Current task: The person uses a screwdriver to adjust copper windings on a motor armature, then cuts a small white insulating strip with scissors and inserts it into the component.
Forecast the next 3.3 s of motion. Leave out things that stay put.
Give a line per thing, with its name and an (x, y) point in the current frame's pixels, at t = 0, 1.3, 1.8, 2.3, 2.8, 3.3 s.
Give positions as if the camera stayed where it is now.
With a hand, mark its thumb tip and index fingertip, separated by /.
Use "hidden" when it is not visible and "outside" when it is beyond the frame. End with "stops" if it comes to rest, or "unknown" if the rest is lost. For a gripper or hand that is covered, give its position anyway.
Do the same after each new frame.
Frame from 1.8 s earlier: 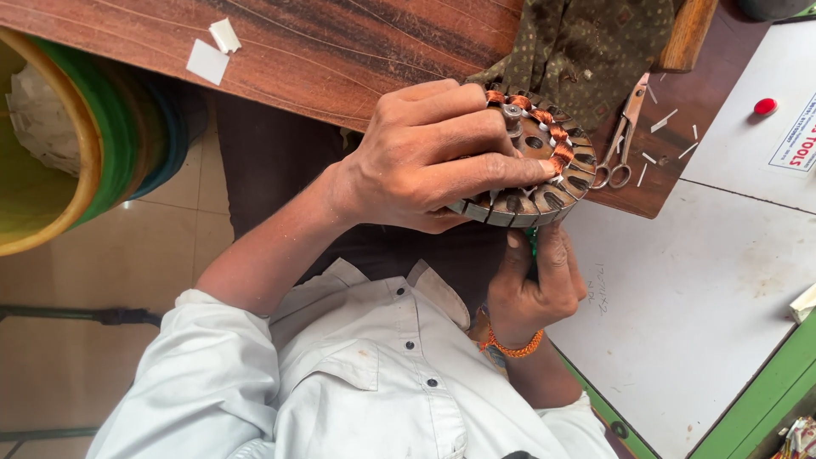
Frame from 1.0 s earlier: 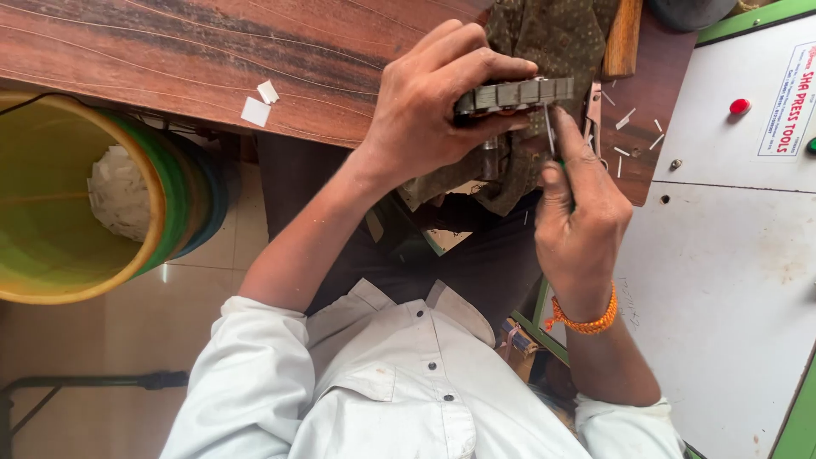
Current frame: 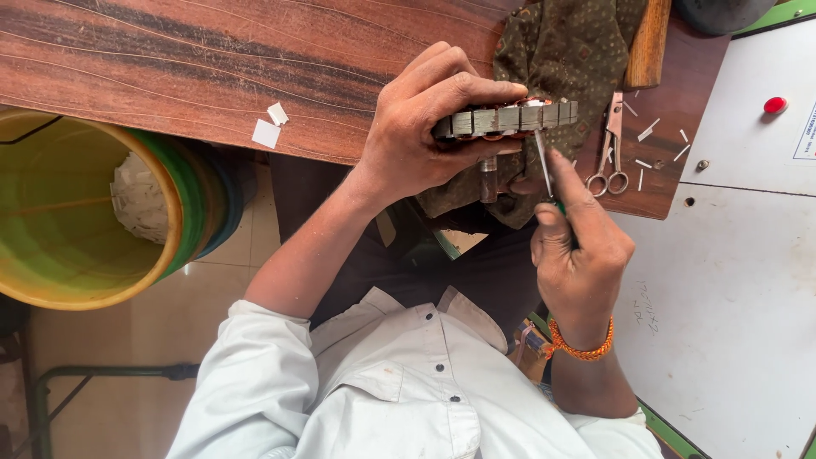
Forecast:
round motor armature with copper windings: (506, 121) (514, 161) (496, 122) (494, 125) (493, 142) (486, 133)
green-handled screwdriver: (553, 198) hidden (531, 208) (512, 206) (509, 211) (506, 216)
left hand: (515, 144)/(518, 86) (501, 176)/(539, 157) (498, 155)/(525, 106) (495, 163)/(511, 107) (488, 174)/(517, 140) (482, 171)/(495, 117)
right hand: (539, 198)/(556, 155) (536, 249)/(552, 212) (521, 203)/(545, 162) (511, 209)/(531, 176) (517, 216)/(515, 190) (510, 213)/(515, 181)

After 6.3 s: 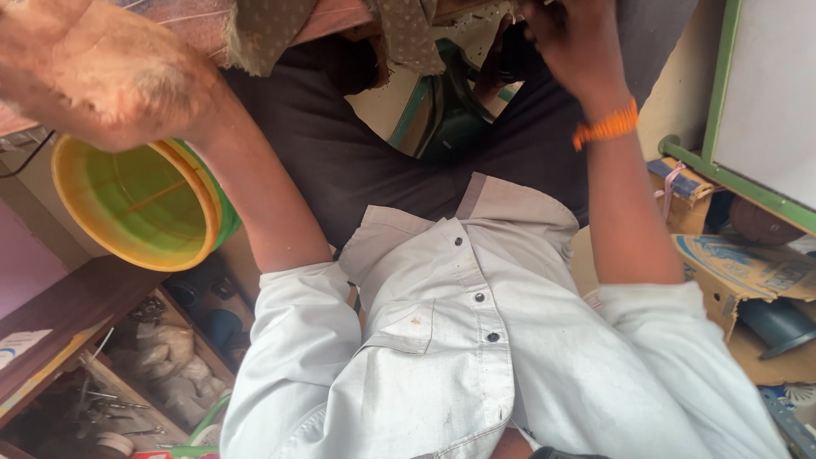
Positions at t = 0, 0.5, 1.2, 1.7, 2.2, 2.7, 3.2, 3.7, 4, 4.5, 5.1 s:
small white insulating strip: hidden hidden hidden hidden (449, 26) (475, 44) (471, 45) (475, 53) (495, 28) (470, 62) (462, 67)
left hand: (114, 126)/outside (141, 107)/outside outside outside (431, 45)/(428, 4) (474, 32)/(474, 24) (468, 34)/outside (477, 43)/(478, 4) (490, 60)/(488, 20) (474, 66)/(479, 52) (480, 124)/(477, 114)

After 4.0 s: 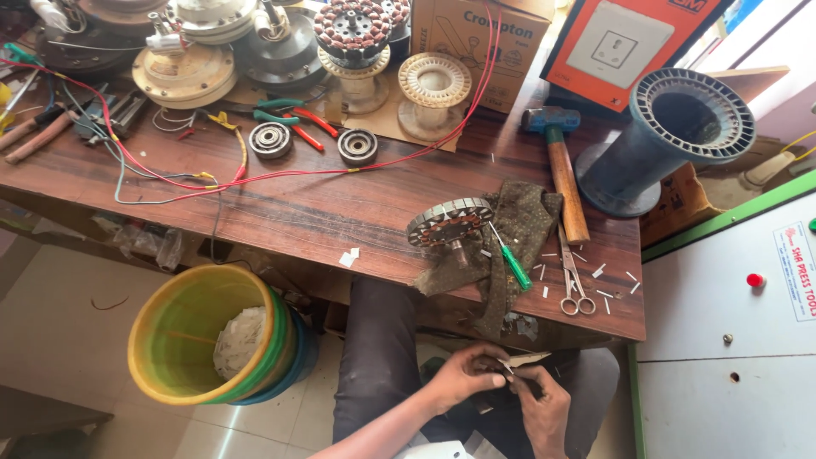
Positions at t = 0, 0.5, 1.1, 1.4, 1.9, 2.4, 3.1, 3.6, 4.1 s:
metal scissors: (570, 270) (570, 270) (573, 282) (577, 306) (635, 425) (515, 402) (512, 381) (623, 388) (622, 396)
small white insulating strip: (506, 367) (487, 378) (487, 375) (487, 374) (487, 371) (510, 342) (506, 344) (504, 340) (536, 385)
left hand: (502, 381)/(504, 361) (490, 381)/(493, 376) (483, 423)/(483, 415) (490, 404)/(496, 400) (485, 370)/(489, 364) (508, 334)/(511, 332) (505, 332)/(506, 337) (507, 350)/(522, 324) (533, 387)/(538, 374)
right hand: (511, 376)/(513, 370) (526, 394)/(525, 383) (571, 322)/(584, 310) (577, 365)/(591, 336) (551, 411)/(559, 392) outside/(478, 435) outside/(483, 429) (555, 414)/(556, 379) (542, 390)/(558, 378)

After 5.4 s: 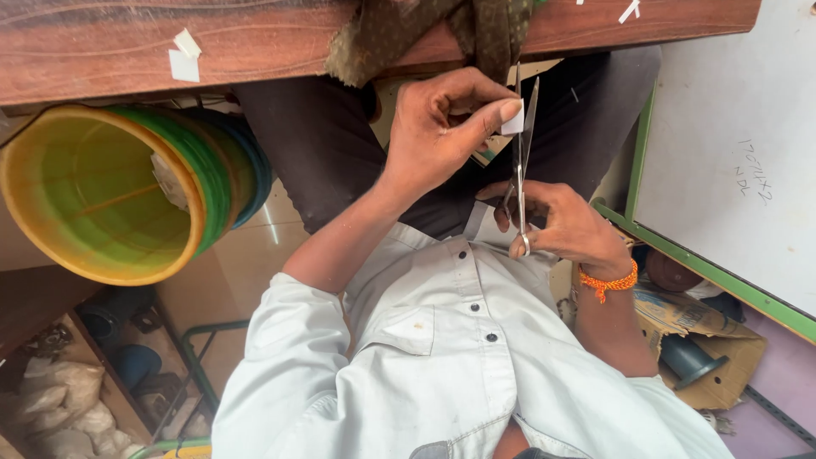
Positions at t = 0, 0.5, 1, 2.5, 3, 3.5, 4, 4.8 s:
metal scissors: (522, 166) (524, 160) (524, 152) outside stops
small white insulating strip: (511, 119) (510, 111) (510, 105) (544, 100) (529, 90) (536, 101) (526, 113) (502, 84)
left hand: (512, 106)/(513, 103) (511, 99)/(510, 101) (510, 90)/(509, 95) (533, 100)/(535, 88) (528, 96)/(531, 86) (530, 113)/(531, 94) (518, 129)/(520, 99) (489, 84)/(500, 66)
right hand: (506, 260)/(485, 198) (512, 253)/(494, 200) (510, 245)/(499, 200) (542, 102)/(553, 84) (543, 98)/(551, 82) (540, 90)/(547, 84) (542, 117)/(530, 110) (497, 80)/(517, 71)

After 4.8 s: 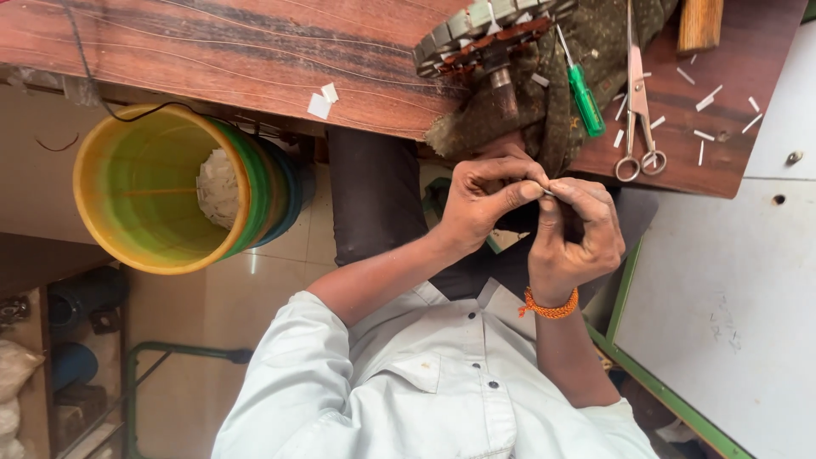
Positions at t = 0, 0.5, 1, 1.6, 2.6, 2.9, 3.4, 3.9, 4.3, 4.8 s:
round motor armature with copper windings: (491, 34) (491, 34) outside outside outside outside outside outside outside hidden
small white insulating strip: (547, 191) (569, 81) outside hidden hidden outside outside outside hidden hidden
left hand: (537, 189)/(547, 179) (507, 63)/outside (525, 6)/outside outside outside outside outside outside outside outside
right hand: (545, 187)/(561, 185) (577, 82)/(595, 81) outside outside outside outside outside outside outside outside

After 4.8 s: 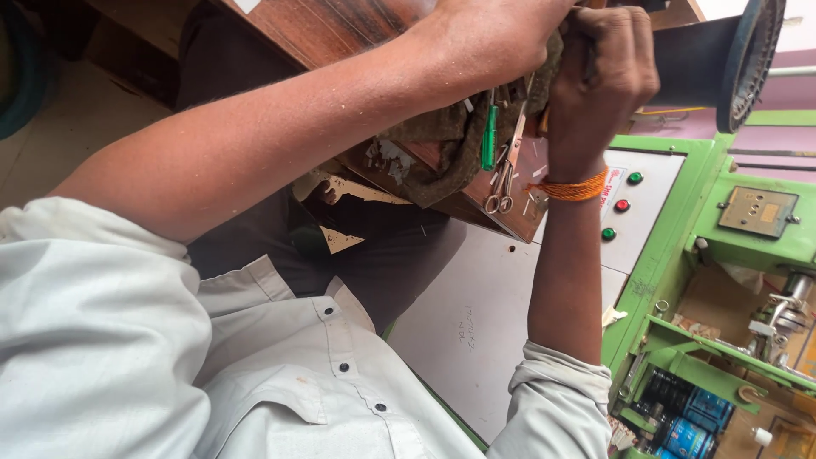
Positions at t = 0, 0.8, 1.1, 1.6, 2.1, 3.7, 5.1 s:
round motor armature with copper windings: hidden hidden outside (480, 37) outside outside (522, 4)
small white insulating strip: hidden (568, 15) (567, 77) (566, 165) (520, 159) (516, 4) hidden
left hand: (541, 25)/(553, 15) (540, 21)/(551, 9) (522, 12)/outside (464, 43)/(501, 4) outside (481, 8)/outside (511, 2)/outside
right hand: (576, 19)/(577, 19) (573, 26)/(581, 2) (560, 31)/(565, 8) (569, 163)/(573, 150) (523, 158)/(524, 155) (522, 11)/(529, 9) (564, 29)/(566, 24)

